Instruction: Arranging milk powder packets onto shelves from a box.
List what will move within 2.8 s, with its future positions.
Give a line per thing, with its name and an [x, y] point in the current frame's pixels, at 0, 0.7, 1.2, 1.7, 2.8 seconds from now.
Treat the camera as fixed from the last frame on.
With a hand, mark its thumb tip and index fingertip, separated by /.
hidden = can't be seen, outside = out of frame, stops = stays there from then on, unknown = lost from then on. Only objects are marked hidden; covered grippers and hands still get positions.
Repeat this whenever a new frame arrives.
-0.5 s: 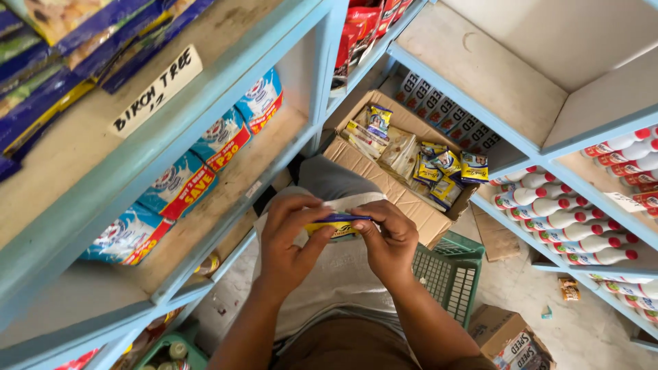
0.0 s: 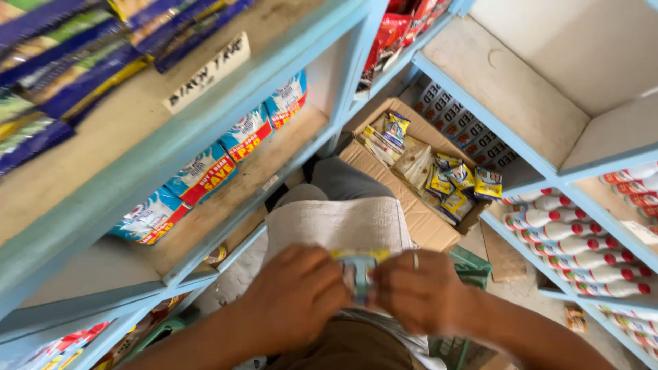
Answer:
yellow and blue Birch Tree milk powder packet: [359, 275] [357, 316] [350, 318] [342, 320] outside
left hand: [340, 304]/[337, 294] [328, 345]/[325, 334] [311, 353]/[324, 339] outside/[333, 351] outside
right hand: [368, 299]/[378, 296] [370, 331]/[379, 330] [385, 321]/[380, 317] [384, 315]/[399, 308] [80, 168]/outside

